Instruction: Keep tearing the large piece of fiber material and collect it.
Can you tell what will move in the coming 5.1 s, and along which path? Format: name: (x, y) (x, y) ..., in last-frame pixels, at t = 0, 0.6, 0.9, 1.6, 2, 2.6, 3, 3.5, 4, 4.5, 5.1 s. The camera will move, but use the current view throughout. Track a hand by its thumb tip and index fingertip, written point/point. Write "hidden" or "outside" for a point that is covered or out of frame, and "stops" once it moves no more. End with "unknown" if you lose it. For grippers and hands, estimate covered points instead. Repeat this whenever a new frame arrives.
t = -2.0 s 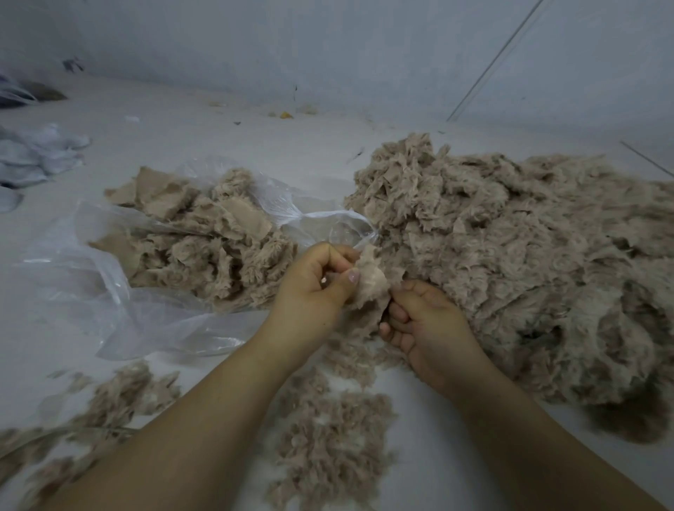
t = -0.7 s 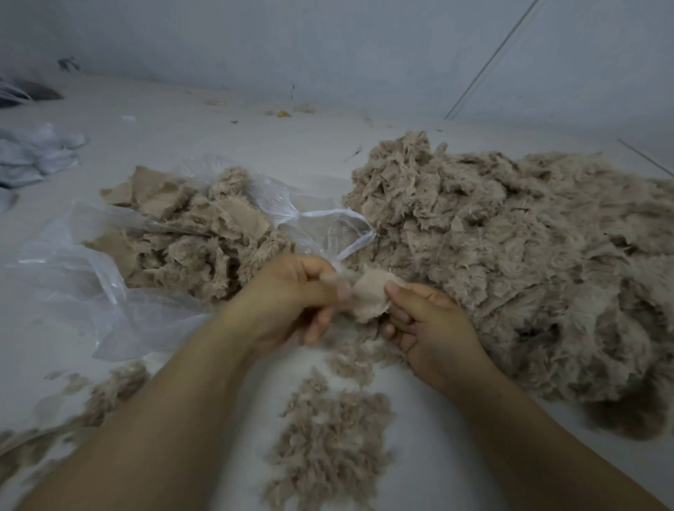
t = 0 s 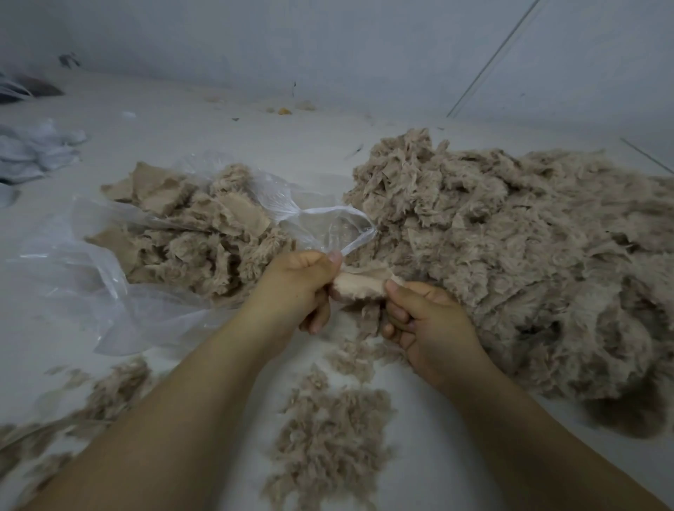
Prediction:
small beige fiber piece: (359, 284) (373, 282) (373, 292) (374, 307) (335, 245) (281, 233) stops
beige fiber strip: hidden hidden hidden hidden hidden hidden (364, 276) (375, 281) (388, 270) (391, 268) (385, 266)
rounded beige fiber scrap: hidden hidden hidden hidden hidden hidden hidden hidden (343, 289) (355, 311) (355, 311)
left hand: (333, 248)/(332, 290) (379, 297)/(361, 289) (378, 307)/(382, 312) (357, 327)/(352, 311) (309, 248)/(318, 254) (389, 309)/(402, 299) (367, 272)/(374, 260) (365, 283)/(370, 254) (328, 256)/(336, 253) (376, 256)/(368, 271) (375, 327)/(376, 324)
right hand: (386, 281)/(388, 302) (390, 278)/(393, 304) (380, 286)/(369, 295) (384, 288)/(374, 295) (397, 272)/(384, 300) (411, 263)/(396, 299) (397, 271)/(384, 288) (380, 277)/(370, 276) (390, 278)/(384, 276) (388, 277)/(376, 277) (388, 277)/(390, 293)

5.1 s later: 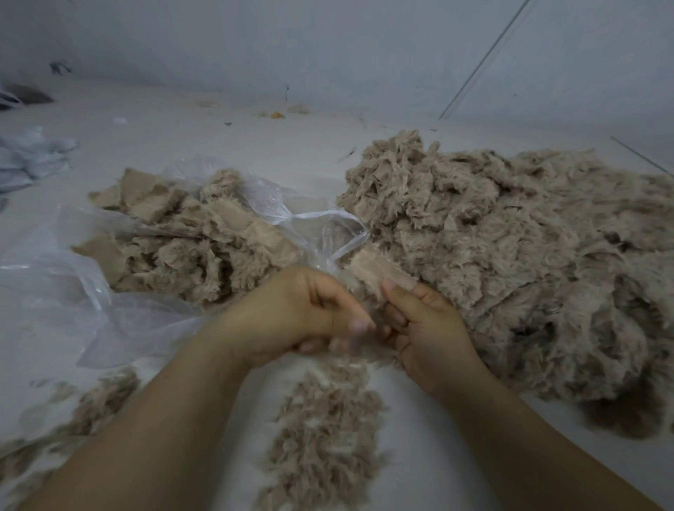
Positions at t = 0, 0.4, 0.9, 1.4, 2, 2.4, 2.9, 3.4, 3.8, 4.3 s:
beige fiber strip: (378, 270) (375, 282) (363, 291) (355, 278) (323, 258) (285, 260) hidden hidden hidden hidden
rounded beige fiber scrap: (346, 317) (346, 317) (346, 317) (346, 317) (346, 317) (346, 317) (339, 314) (359, 308) (366, 292) (365, 297)
left hand: (367, 332)/(369, 329) (363, 270)/(351, 284) (347, 266)/(343, 300) (331, 254)/(331, 294) (296, 242)/(310, 256) (270, 271)/(273, 284) (351, 298)/(307, 312) (369, 281)/(375, 297) (351, 264)/(352, 290) (361, 344)/(336, 344)
right hand: (381, 280)/(384, 297) (364, 293)/(353, 285) (373, 287)/(359, 294) (377, 283)/(374, 304) (376, 284)/(382, 307) (357, 311)/(356, 319) (376, 287)/(369, 313) (377, 279)/(363, 305) (377, 285)/(360, 291) (374, 285)/(359, 299)

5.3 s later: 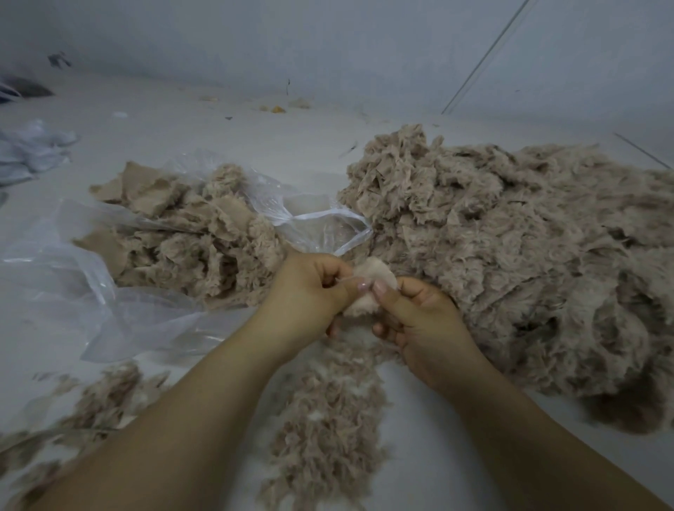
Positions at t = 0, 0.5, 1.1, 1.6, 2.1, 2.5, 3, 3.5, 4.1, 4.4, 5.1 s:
ragged beige fiber piece: hidden hidden hidden hidden (364, 246) (362, 285) (360, 287) (346, 269) (370, 306) (371, 296) (368, 312)
leaf-shaped beige fiber piece: hidden hidden hidden hidden (383, 218) (383, 218) (383, 218) (390, 242) (376, 238) stops
left hand: (359, 277)/(354, 291) (274, 271)/(269, 261) (292, 271)/(294, 270) (381, 237)/(406, 212) (366, 252)/(367, 254) (366, 292)/(371, 270) (360, 295)/(368, 289) (328, 281)/(337, 271) (344, 297)/(369, 279) (344, 293)/(355, 295) (363, 288)/(381, 288)
right hand: (372, 281)/(365, 292) (377, 287)/(371, 292) (377, 288)/(371, 292) (398, 268)/(386, 292) (402, 264)/(389, 288) (383, 274)/(372, 280) (384, 267)/(376, 285) (393, 263)/(384, 276) (375, 280)/(369, 293) (385, 276)/(377, 285) (376, 287)/(369, 295)

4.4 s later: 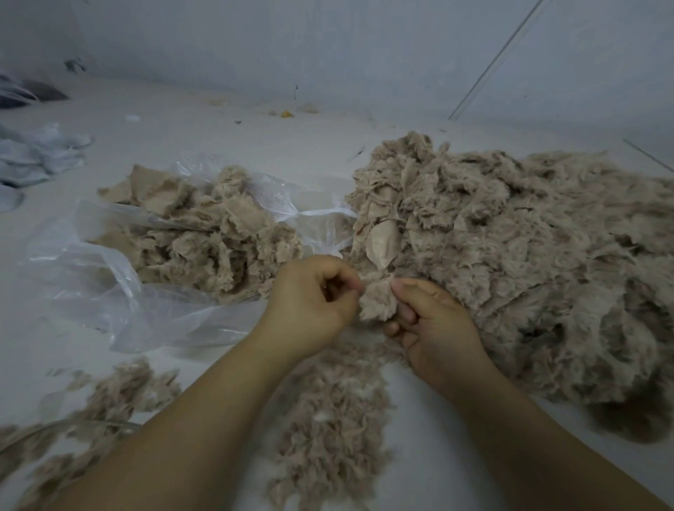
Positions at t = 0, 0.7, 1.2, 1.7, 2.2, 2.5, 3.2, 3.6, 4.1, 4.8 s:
ragged beige fiber piece: (377, 299) (374, 315) (357, 285) (365, 286) (374, 291) (376, 288) (379, 293) (370, 283) (270, 245) hidden
left hand: (350, 295)/(362, 297) (369, 291)/(387, 291) (319, 256)/(336, 253) (351, 272)/(339, 280) (362, 285)/(358, 271) (360, 277)/(352, 262) (369, 257)/(347, 297) (352, 258)/(335, 295) (293, 237)/(338, 259) (361, 277)/(370, 275)
right hand: (391, 280)/(383, 288) (382, 290)/(375, 298) (384, 292)/(385, 298) (388, 285)/(382, 290) (391, 273)/(381, 295) (376, 281)/(366, 290) (383, 285)/(370, 297) (411, 265)/(387, 288) (386, 280)/(377, 300) (381, 285)/(377, 296)

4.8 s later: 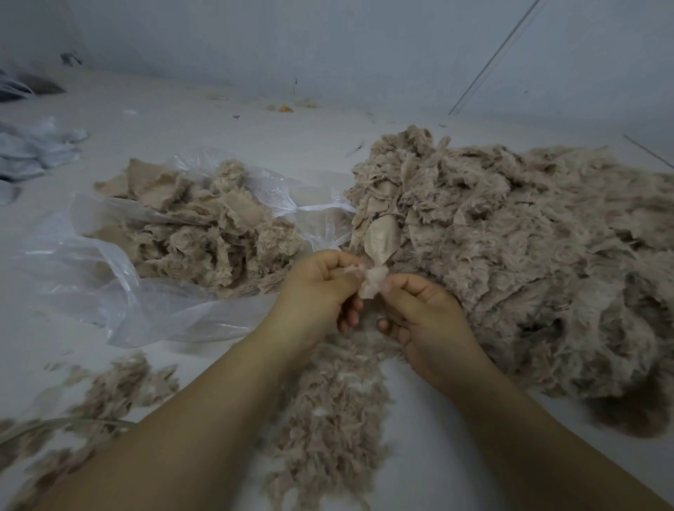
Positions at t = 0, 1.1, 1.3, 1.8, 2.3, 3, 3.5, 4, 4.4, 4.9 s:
small beige fiber flake: (372, 280) (368, 288) (370, 292) (376, 293) (374, 289) (244, 254) stops
leaf-shaped beige fiber piece: (381, 238) (381, 238) (381, 238) (381, 238) (381, 238) (381, 238) (373, 245) (379, 270) (390, 290) (388, 278)
left hand: (360, 272)/(369, 270) (332, 268)/(346, 240) (360, 263)/(356, 253) (342, 263)/(337, 256) (363, 282)/(350, 290) (333, 252)/(328, 260) (363, 259)/(364, 263) (378, 290)/(371, 293) (381, 258)/(403, 262) (389, 284)/(388, 273)
right hand: (380, 280)/(376, 292) (369, 288)/(366, 296) (369, 289)/(369, 298) (390, 272)/(381, 293) (386, 273)/(376, 295) (388, 272)/(373, 287) (391, 271)/(376, 286) (389, 264)/(382, 287) (378, 278)/(371, 289) (391, 271)/(388, 293)

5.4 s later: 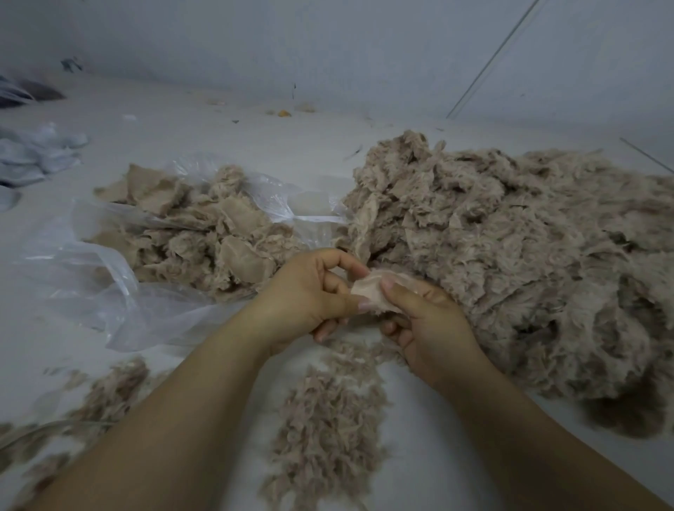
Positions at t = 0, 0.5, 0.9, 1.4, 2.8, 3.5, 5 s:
leaf-shaped beige fiber piece: (378, 291) (387, 288) (388, 288) (373, 303) (272, 266) stops
long beige fiber piece: hidden hidden hidden (362, 236) (367, 275) (366, 314) (383, 284)
left hand: (367, 300)/(363, 280) (369, 291)/(345, 323) (380, 293)/(376, 293) (374, 295)/(379, 285) (372, 272)/(369, 281) (377, 298)/(377, 303) (361, 372)/(362, 362)
right hand: (382, 281)/(365, 281) (382, 280)/(369, 288) (371, 275)/(362, 300) (371, 282)/(351, 294) (370, 291)/(378, 303) (390, 265)/(367, 287) (385, 278)/(383, 292)

